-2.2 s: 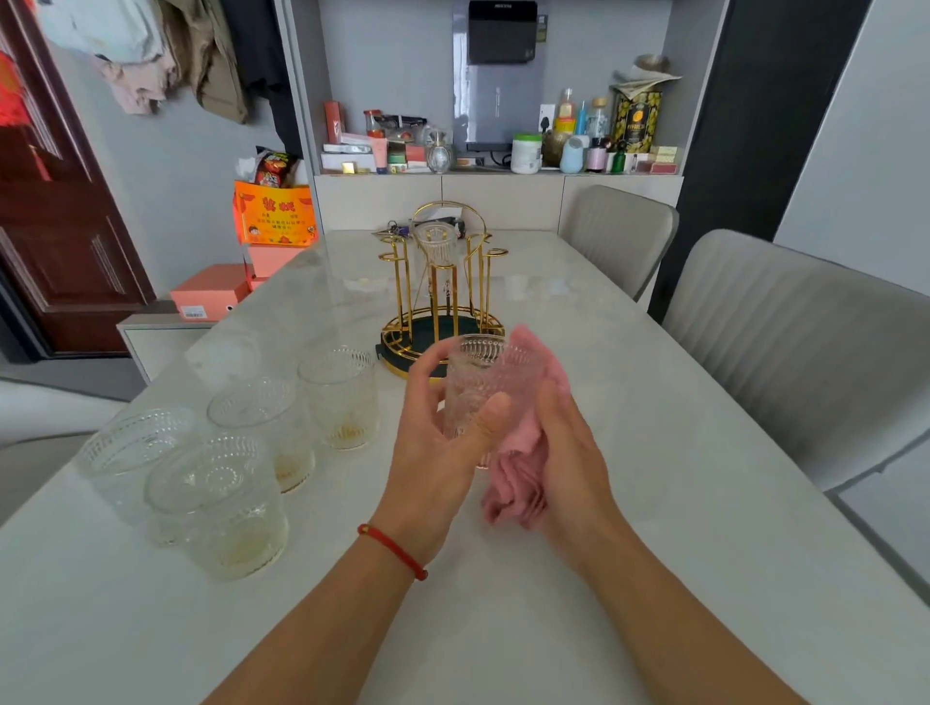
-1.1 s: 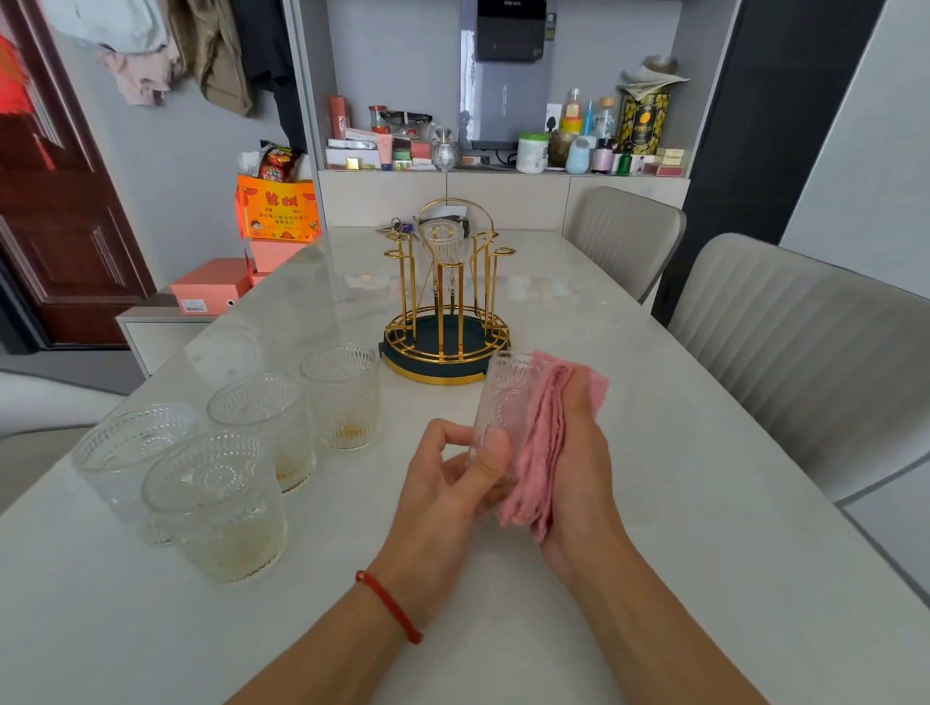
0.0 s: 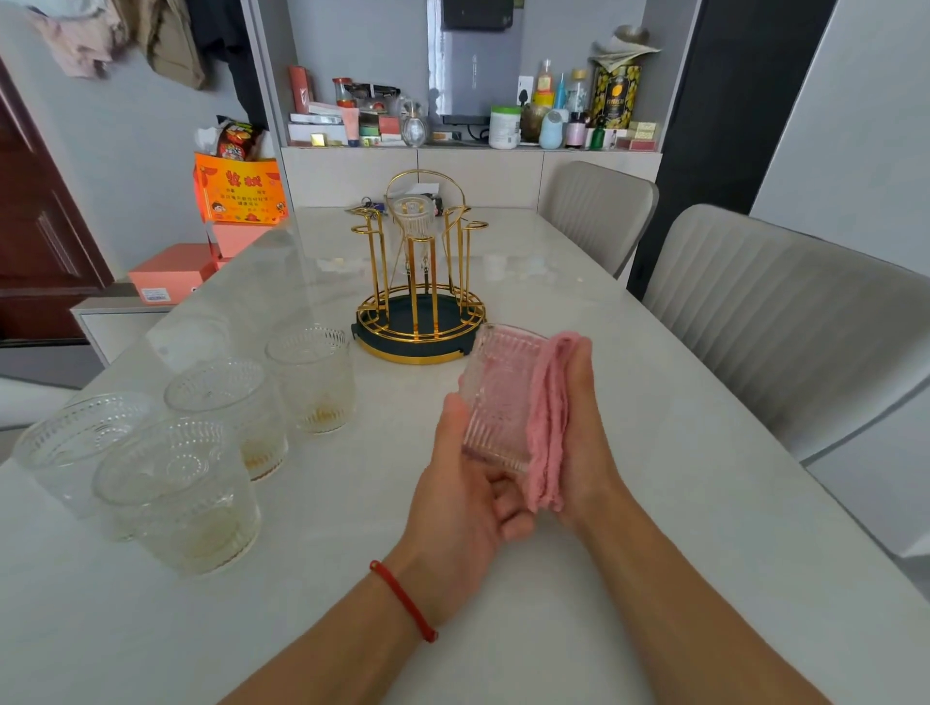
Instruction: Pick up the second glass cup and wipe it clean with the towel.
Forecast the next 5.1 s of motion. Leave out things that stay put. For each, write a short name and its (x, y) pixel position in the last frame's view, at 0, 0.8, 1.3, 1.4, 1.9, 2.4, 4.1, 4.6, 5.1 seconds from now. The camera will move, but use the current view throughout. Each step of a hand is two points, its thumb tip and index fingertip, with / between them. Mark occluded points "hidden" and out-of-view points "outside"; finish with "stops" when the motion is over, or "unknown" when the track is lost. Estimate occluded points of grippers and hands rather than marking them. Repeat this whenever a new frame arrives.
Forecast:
clear embossed glass cup: (506, 398) (508, 392) (502, 391) (512, 389) (516, 393) (520, 399) (522, 393) (512, 394) (481, 411)
pink towel: (549, 419) (547, 418) (549, 416) (557, 411) (562, 419) (560, 417) hidden (559, 430) (611, 408)
left hand: (460, 385)/(521, 421) (472, 399)/(517, 496) (452, 393)/(521, 488) (461, 391)/(533, 476) (479, 386)/(498, 468) (480, 385)/(527, 482) (466, 391)/(496, 491) (454, 382)/(489, 478) (437, 378)/(488, 406)
right hand: (567, 334)/(487, 355) (552, 339)/(489, 358) (565, 334)/(489, 351) (565, 334)/(499, 347) (583, 348)/(525, 383) (589, 341)/(515, 373) unknown

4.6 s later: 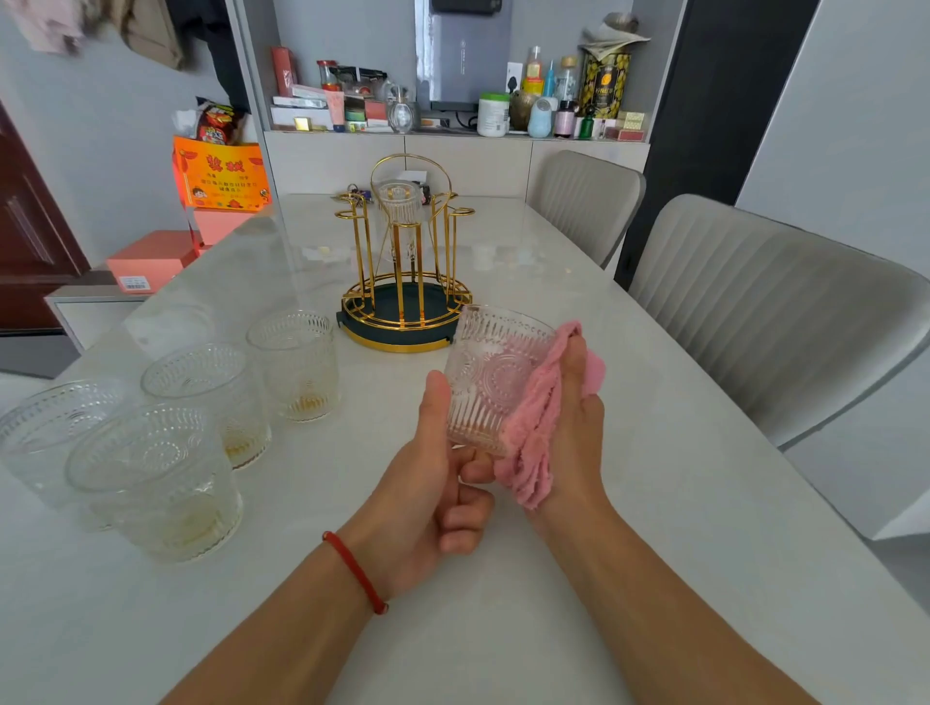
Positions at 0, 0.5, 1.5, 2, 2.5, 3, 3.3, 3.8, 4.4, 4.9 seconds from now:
clear embossed glass cup: (497, 379) (466, 396) (427, 400) (433, 429) (436, 450) (444, 438) (433, 441) (442, 448) (430, 456) (441, 467)
pink towel: (543, 414) (595, 394) (491, 389) (472, 452) (452, 492) (473, 476) (452, 484) (464, 478) (450, 489) (455, 501)
left hand: (439, 367)/(473, 462) (421, 362)/(473, 392) (379, 362)/(427, 403) (394, 369)/(395, 432) (400, 376)/(399, 428) (411, 391)/(429, 407) (389, 371)/(428, 405) (406, 385)/(446, 404) (408, 389)/(436, 413) (409, 394)/(451, 419)
right hand: (568, 332)/(518, 363) (626, 360)/(578, 339) (503, 347)/(466, 360) (426, 552)/(466, 539) (456, 449)/(464, 581) (477, 428)/(457, 534) (500, 417)/(449, 564) (475, 433)/(449, 545) (464, 430)/(431, 559) (448, 460)/(455, 565)

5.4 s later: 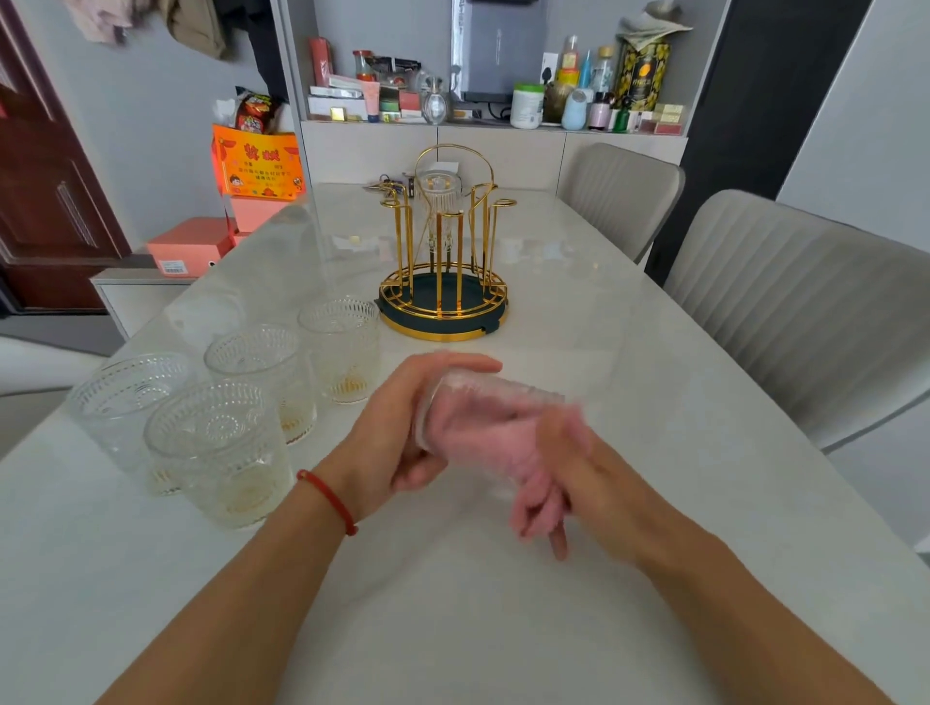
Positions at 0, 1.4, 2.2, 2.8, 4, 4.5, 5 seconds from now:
clear embossed glass cup: (488, 423) (498, 433) (485, 432) (485, 440) (499, 440) stops
left hand: (456, 360)/(502, 380) (434, 361)/(476, 367) (449, 367)/(477, 405) (460, 370)/(472, 410) (459, 378)/(491, 405) (462, 374)/(486, 413) (451, 385)/(480, 409)
right hand: (534, 387)/(508, 513) (565, 378)/(459, 438) (517, 437)/(503, 515) (515, 434)/(516, 518) (530, 440)/(527, 520) (514, 426)/(526, 520) (520, 426)/(529, 518)

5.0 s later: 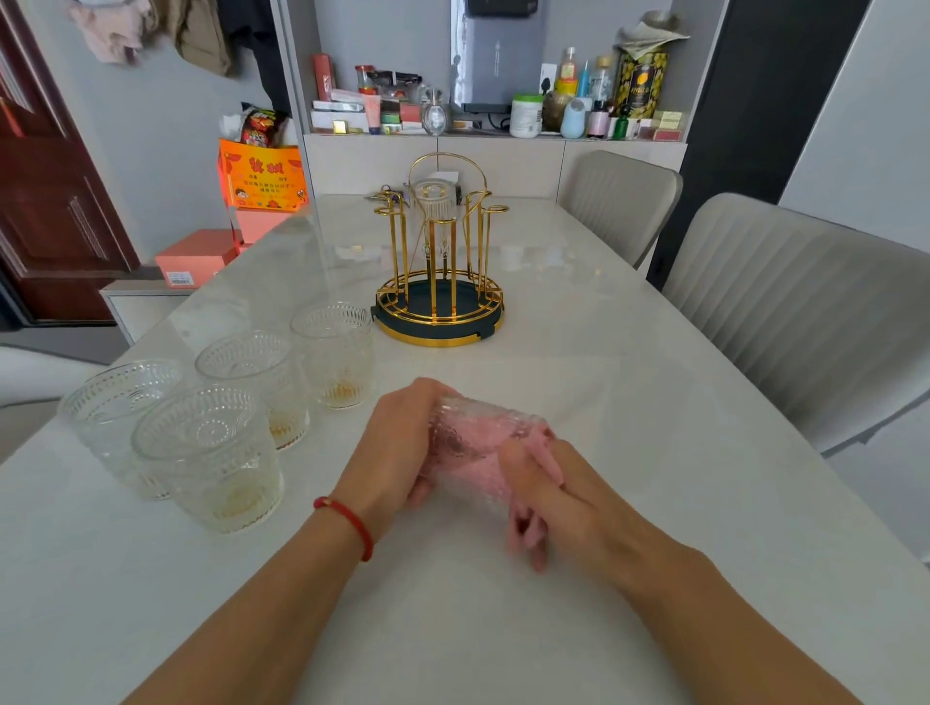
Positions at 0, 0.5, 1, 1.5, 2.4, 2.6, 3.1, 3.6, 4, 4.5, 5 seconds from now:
clear embossed glass cup: (484, 449) (452, 408) (433, 407) (456, 410) (465, 416) (465, 415) (479, 424) (480, 419) (477, 425) (483, 417) (488, 422)
pink towel: (509, 465) (558, 425) (611, 369) (542, 411) (539, 447) (531, 445) (545, 413) (548, 421) (552, 415) (560, 406) (552, 426)
left hand: (440, 390)/(470, 415) (396, 364)/(428, 373) (401, 375)/(439, 395) (421, 392)/(437, 409) (428, 375)/(452, 388) (424, 368)/(452, 397) (432, 367)/(453, 427) (437, 364)/(463, 424) (439, 369)/(438, 445) (442, 360)/(457, 436) (438, 365)/(447, 430)
right hand: (501, 430)/(516, 523) (629, 340)/(534, 387) (731, 326)/(603, 328) (571, 361)/(488, 358) (518, 388)/(489, 436) (504, 411)/(499, 439) (525, 403)/(531, 428) (538, 397)/(558, 436) (532, 399)/(534, 401) (536, 395)/(541, 389) (541, 413)/(542, 410)

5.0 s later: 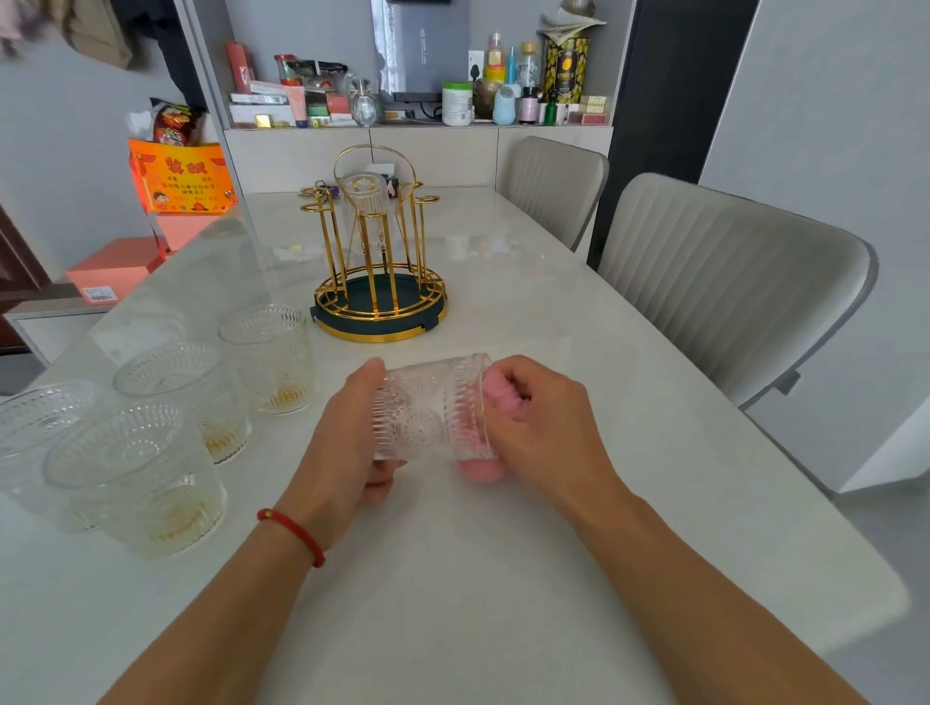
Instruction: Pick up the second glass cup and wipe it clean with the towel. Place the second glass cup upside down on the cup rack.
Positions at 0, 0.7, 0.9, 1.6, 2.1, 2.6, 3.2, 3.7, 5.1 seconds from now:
clear embossed glass cup: (432, 410) (432, 397) (422, 423) (422, 419) (429, 420) (422, 381) (375, 343) (387, 294) (321, 220)
pink towel: (491, 407) (495, 403) (494, 401) (491, 402) (494, 398) (497, 387) (424, 354) (497, 344) (436, 357)
left hand: (377, 359)/(392, 422) (379, 352)/(417, 412) (389, 375)/(385, 440) (392, 366)/(364, 428) (393, 378)/(367, 439) (391, 336)/(389, 390) (456, 360)/(405, 310) (442, 319)/(413, 286) (344, 192)/(298, 205)
right hand: (480, 396)/(481, 392) (479, 382)/(483, 378) (464, 391)/(472, 362) (465, 390)/(475, 365) (469, 389)/(476, 358) (471, 382)/(489, 332) (429, 355)/(397, 313) (501, 298)/(479, 327) (481, 299)/(423, 311)

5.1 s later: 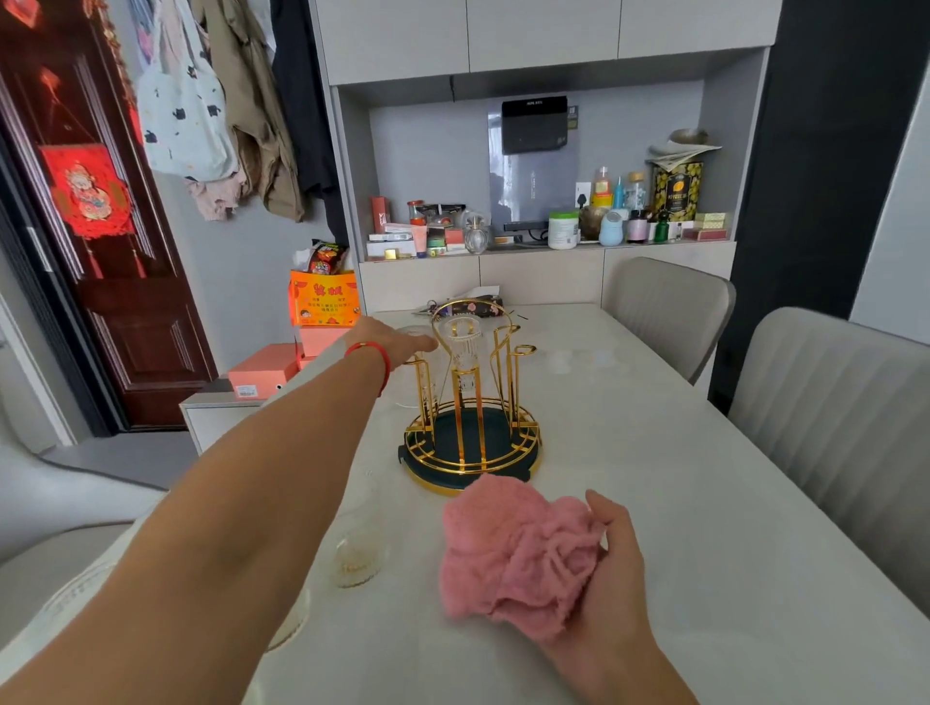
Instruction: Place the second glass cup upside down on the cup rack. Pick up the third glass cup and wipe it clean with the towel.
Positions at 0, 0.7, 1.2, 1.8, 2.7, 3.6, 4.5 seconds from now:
pink towel: (516, 555) (497, 613) (521, 569) (587, 596) (616, 603) (642, 623) (615, 622)
clear embossed glass cup: (353, 535) (353, 535) (453, 575) (545, 555) (557, 569) (580, 582) (565, 567)
left hand: (440, 337)/(398, 346) (361, 535)/(332, 455) (493, 566)/(478, 459) (565, 558)/(552, 511) (552, 609)/(534, 589) (539, 591)/(535, 628) (523, 590)/(538, 642)
right hand: (575, 484)/(505, 491) (550, 561)/(500, 545) (578, 518)/(496, 481) (615, 506)/(560, 498) (638, 546)/(559, 538) (665, 560)/(591, 576) (642, 539)/(550, 536)

